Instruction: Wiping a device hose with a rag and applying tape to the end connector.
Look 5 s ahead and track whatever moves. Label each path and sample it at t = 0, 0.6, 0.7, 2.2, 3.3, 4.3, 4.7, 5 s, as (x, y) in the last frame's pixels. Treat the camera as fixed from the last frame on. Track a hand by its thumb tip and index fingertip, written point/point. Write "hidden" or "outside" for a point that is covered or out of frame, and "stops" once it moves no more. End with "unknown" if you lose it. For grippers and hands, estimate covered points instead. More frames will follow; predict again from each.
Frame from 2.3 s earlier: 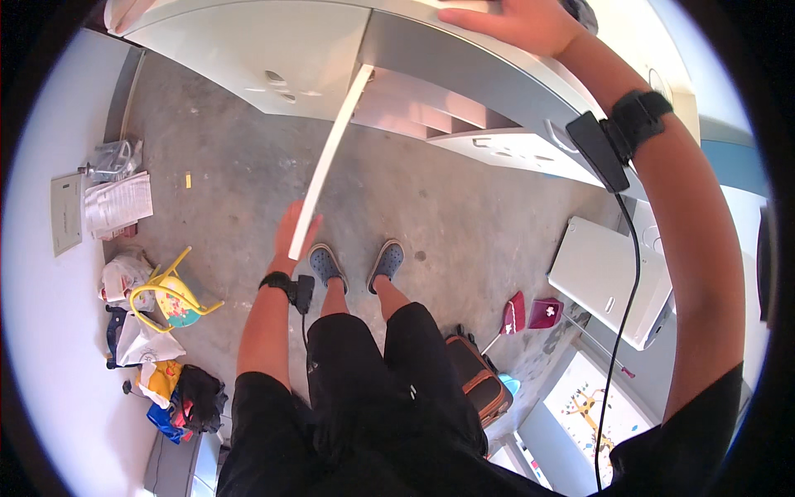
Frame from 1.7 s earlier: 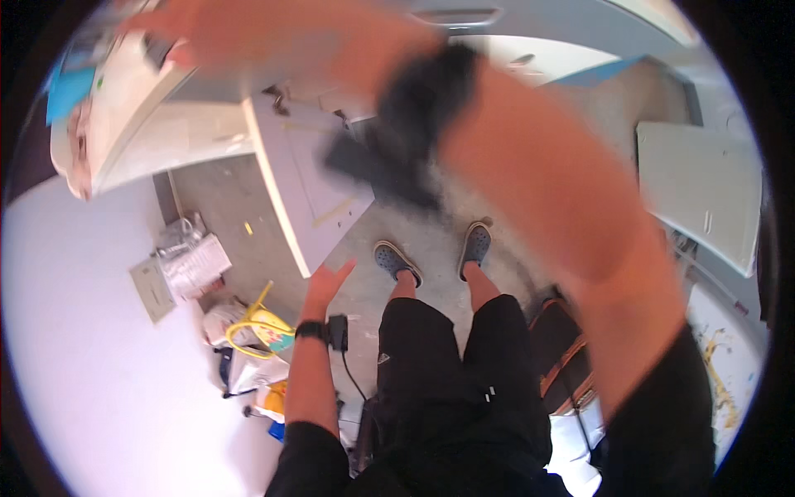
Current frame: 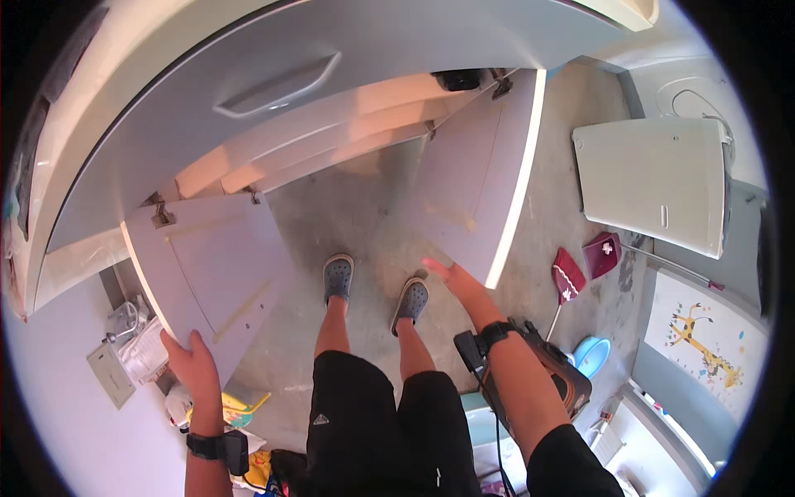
white cabinet door: (209, 276) (202, 268) (207, 269) (231, 264) (244, 251) (248, 178) stops
white cabinet door: (478, 174) (486, 163) (489, 165) (423, 107) (381, 160) (401, 118) (363, 115) (375, 131)
gray rag: hidden hidden hidden hidden hidden hidden (78, 99) (101, 85)
left hand: (188, 335)/(168, 323) (168, 321)/(147, 320) (166, 321)/(146, 320) (176, 290)/(175, 294) (200, 283)/(223, 257) (95, 240)/(59, 224) (76, 108)/(56, 102) (94, 96)/(76, 95)
right hand: (422, 261)/(438, 238) (505, 229)/(504, 228) (501, 228)/(502, 229) (510, 227)/(516, 208) (400, 266)/(412, 229) (332, 185)/(350, 132) (289, 171)/(314, 114) (330, 198)/(327, 182)

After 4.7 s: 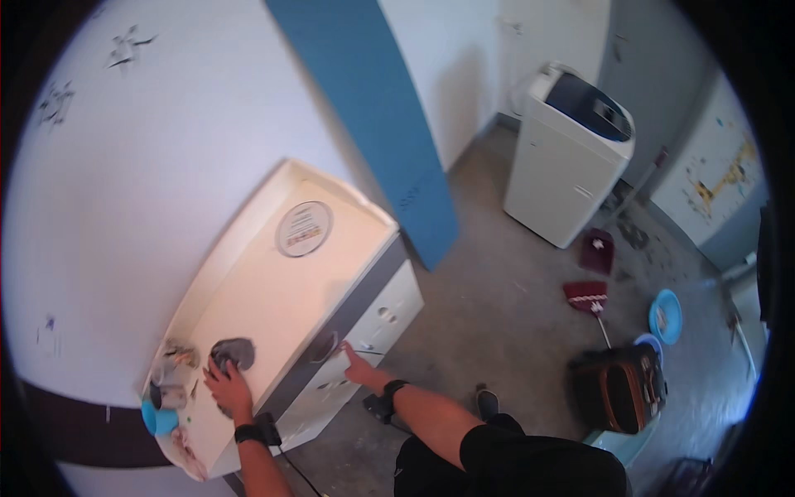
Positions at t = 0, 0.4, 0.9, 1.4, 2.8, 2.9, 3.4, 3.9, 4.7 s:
white cabinet door: (383, 317) (398, 311) stops
gray rag: (231, 358) (241, 352) (237, 366) (465, 146) (605, 146) (604, 141) (602, 146) (586, 101) (584, 125)
corrugated washing machine drain hose: (547, 71) (547, 71) (547, 71) (547, 71) (547, 71) (547, 71) (547, 71) (547, 71) (590, 86)
left hand: (232, 362)/(213, 358) (239, 357)/(224, 356) (227, 378)/(211, 384) (466, 187)/(467, 163) (520, 133)/(522, 137) (529, 133)/(531, 138) (524, 133)/(524, 137) (568, 77)/(569, 81) (590, 97)/(594, 97)
right hand: (351, 370)/(349, 339) (378, 375)/(374, 368) (594, 355)/(594, 352) (510, 185)/(499, 174) (602, 132)/(609, 139) (601, 131)/(608, 136) (602, 133)/(607, 139) (597, 127)/(599, 132) (588, 124)/(589, 128)

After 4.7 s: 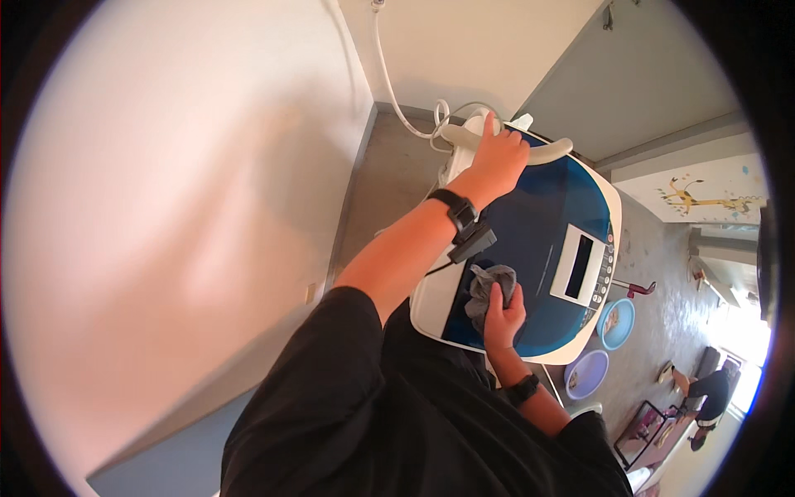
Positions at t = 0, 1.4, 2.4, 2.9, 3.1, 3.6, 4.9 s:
gray rag: (488, 292) (609, 346) (637, 323) (669, 363) (640, 359) (563, 356) (597, 341)
corrugated washing machine drain hose: (509, 149) (522, 267) (528, 286) (551, 325) (558, 331) (550, 324) (552, 290)
left hand: (506, 161)/(516, 155) (536, 266)/(506, 247) (544, 308)/(555, 293) (576, 355)/(584, 338) (588, 366)/(592, 353) (570, 367)/(578, 356) (600, 284)/(595, 291)
right hand: (496, 286)/(499, 284) (614, 335)/(616, 329) (650, 306)/(644, 294) (684, 346)/(684, 352) (656, 329)/(651, 329) (587, 358)/(583, 325) (594, 355)/(584, 341)

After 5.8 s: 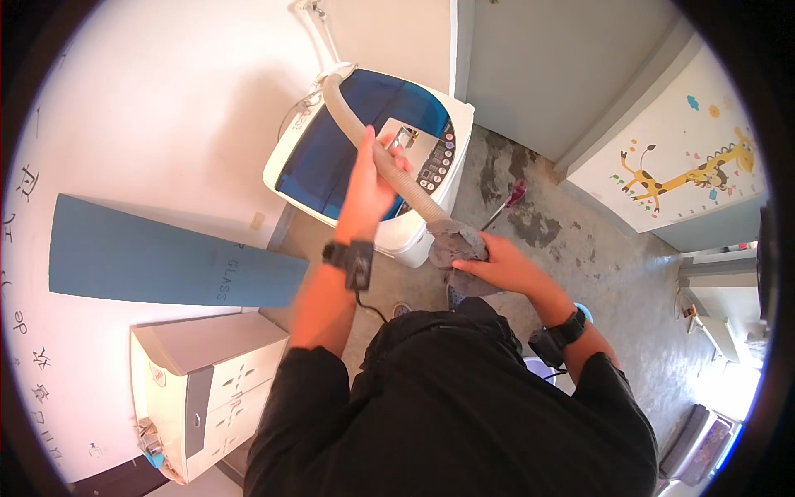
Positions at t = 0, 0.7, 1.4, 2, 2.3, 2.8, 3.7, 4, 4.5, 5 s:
gray rag: (455, 244) (419, 290) (413, 267) (435, 248) (449, 268) (505, 237) (417, 249) (418, 227) (434, 208) (460, 197)
corrugated washing machine drain hose: (397, 178) (368, 193) (367, 169) (384, 184) (374, 203) (344, 222) (317, 220) (327, 230) (327, 240) (345, 253)
left hand: (367, 128)/(389, 141) (334, 166)/(370, 181) (355, 143)/(374, 153) (429, 207)/(433, 210) (403, 206)/(411, 209) (326, 199)/(330, 193) (325, 198)/(332, 205) (308, 210)/(321, 210) (402, 258)/(384, 239) (420, 273)/(388, 259)
right hand: (458, 266)/(460, 245) (423, 261)/(394, 259) (415, 260)/(398, 250) (442, 264)/(449, 235) (467, 276)/(461, 235) (573, 235)/(494, 207) (402, 280)/(394, 252) (390, 252)/(390, 226) (411, 226)/(404, 207) (431, 211)/(431, 199)

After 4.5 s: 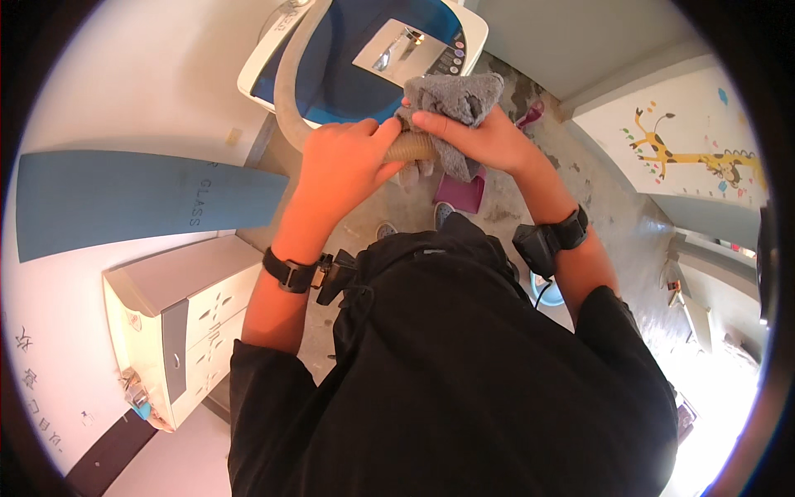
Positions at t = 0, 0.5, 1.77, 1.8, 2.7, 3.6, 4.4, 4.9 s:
gray rag: (451, 106) (487, 96) (433, 99) (433, 99) (448, 87) (403, 80) (390, 106) (372, 104)
corrugated washing machine drain hose: (311, 137) (333, 149) (329, 96) (323, 95) (313, 107) (367, 108) (345, 117) (337, 114)
left hand: (402, 163)/(383, 138) (427, 181)/(388, 160) (381, 99)/(399, 81) (377, 102)/(395, 81) (366, 102)/(384, 100) (314, 84)/(352, 56) (298, 94)/(337, 67) (295, 97)/(332, 69)
right hand: (420, 122)/(412, 101) (449, 107)/(448, 94) (443, 165)/(436, 100) (440, 164)/(435, 105) (480, 60)/(468, 50) (384, 80)/(389, 68) (361, 100)/(368, 88) (354, 115)/(354, 96)

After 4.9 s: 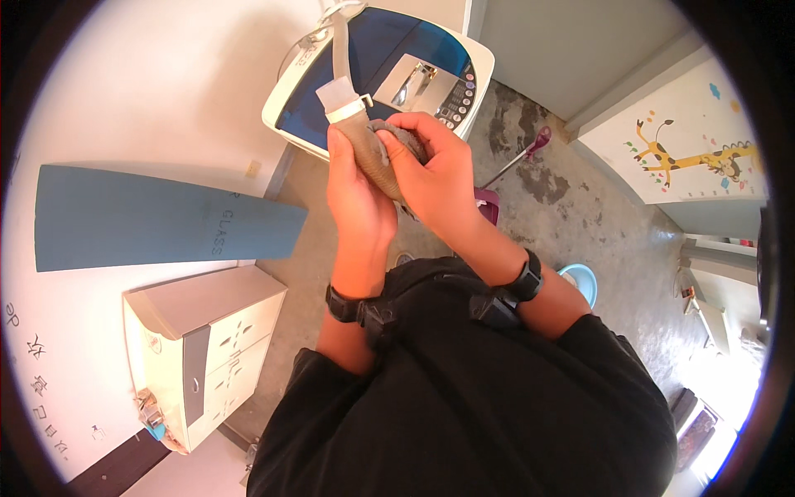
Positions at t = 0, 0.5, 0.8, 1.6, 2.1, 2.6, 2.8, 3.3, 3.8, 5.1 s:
gray rag: (400, 142) (386, 172) (416, 162) (452, 169) (518, 156) (534, 165) (525, 156) (453, 108) (405, 93) (403, 88)
corrugated washing machine drain hose: (369, 152) (363, 132) (369, 164) (396, 147) (434, 154) (448, 102) (433, 93) (416, 90) (369, 86) (342, 91)
left hand: (330, 135)/(361, 109) (329, 133)/(359, 111) (320, 138)/(359, 113) (359, 112)/(393, 102) (491, 132)/(487, 142) (465, 113)/(469, 116) (447, 105)/(453, 111) (430, 89)/(433, 90) (383, 81)/(384, 85) (390, 60)/(382, 54)
right hand: (384, 152)/(384, 135) (382, 157)/(379, 148) (405, 118)/(403, 114) (476, 107)/(451, 100) (535, 93)/(497, 95) (557, 121)/(555, 111) (525, 114)/(523, 104) (444, 61)/(442, 56) (397, 57)/(397, 49) (406, 44)/(392, 31)

